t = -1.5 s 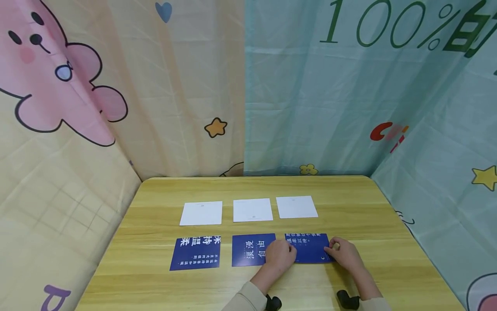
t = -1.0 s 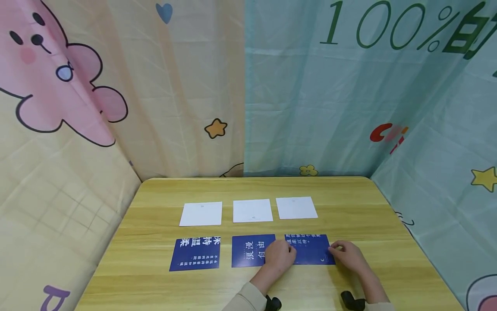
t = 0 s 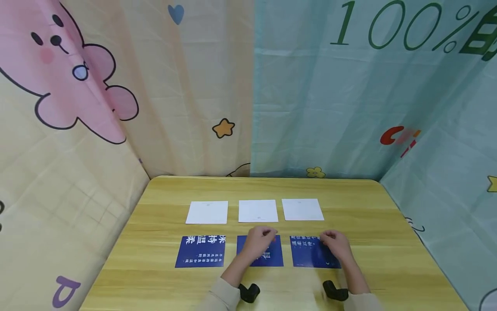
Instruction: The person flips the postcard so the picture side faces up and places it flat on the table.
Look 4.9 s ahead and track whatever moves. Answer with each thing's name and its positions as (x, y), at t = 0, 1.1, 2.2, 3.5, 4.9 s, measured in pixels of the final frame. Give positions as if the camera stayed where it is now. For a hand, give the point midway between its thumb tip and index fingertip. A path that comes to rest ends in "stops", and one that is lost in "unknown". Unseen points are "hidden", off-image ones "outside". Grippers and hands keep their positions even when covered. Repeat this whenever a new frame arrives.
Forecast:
left hand: (275, 234) (185, 214) (182, 213) (186, 209) (180, 209)
right hand: (320, 237) (236, 209) (226, 213) (225, 210) (227, 206)

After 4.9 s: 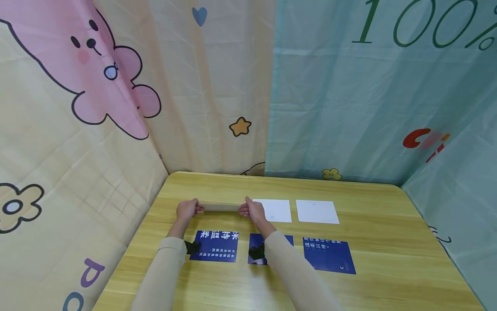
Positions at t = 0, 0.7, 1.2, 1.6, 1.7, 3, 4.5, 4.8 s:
left hand: (196, 204) (200, 210) (204, 211) (205, 212) (205, 212) (213, 205) (248, 212) (249, 211)
right hand: (241, 203) (236, 215) (237, 215) (236, 214) (236, 213) (248, 206) (289, 207) (289, 209)

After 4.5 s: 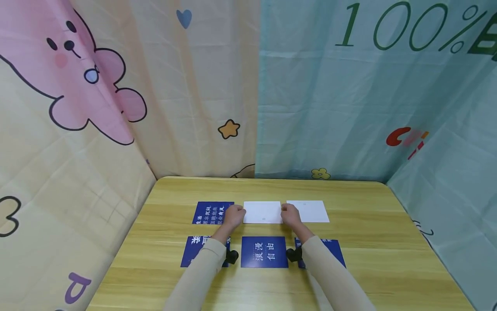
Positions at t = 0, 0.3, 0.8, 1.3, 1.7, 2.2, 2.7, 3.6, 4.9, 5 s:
left hand: (239, 214) (240, 213) (242, 213) (242, 211) (242, 206) (242, 203) (239, 202) (240, 208) (241, 215) (241, 215)

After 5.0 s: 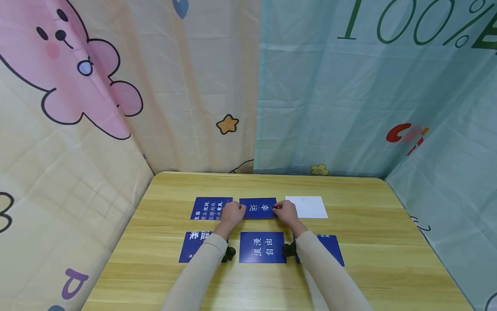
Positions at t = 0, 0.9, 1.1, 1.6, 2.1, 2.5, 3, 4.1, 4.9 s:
left hand: (239, 211) (240, 211) (240, 212) (241, 210) (266, 199) (281, 205) (286, 207) (287, 206) (291, 203)
right hand: (272, 209) (272, 210) (272, 210) (271, 211) (289, 204) (317, 202) (328, 206) stops

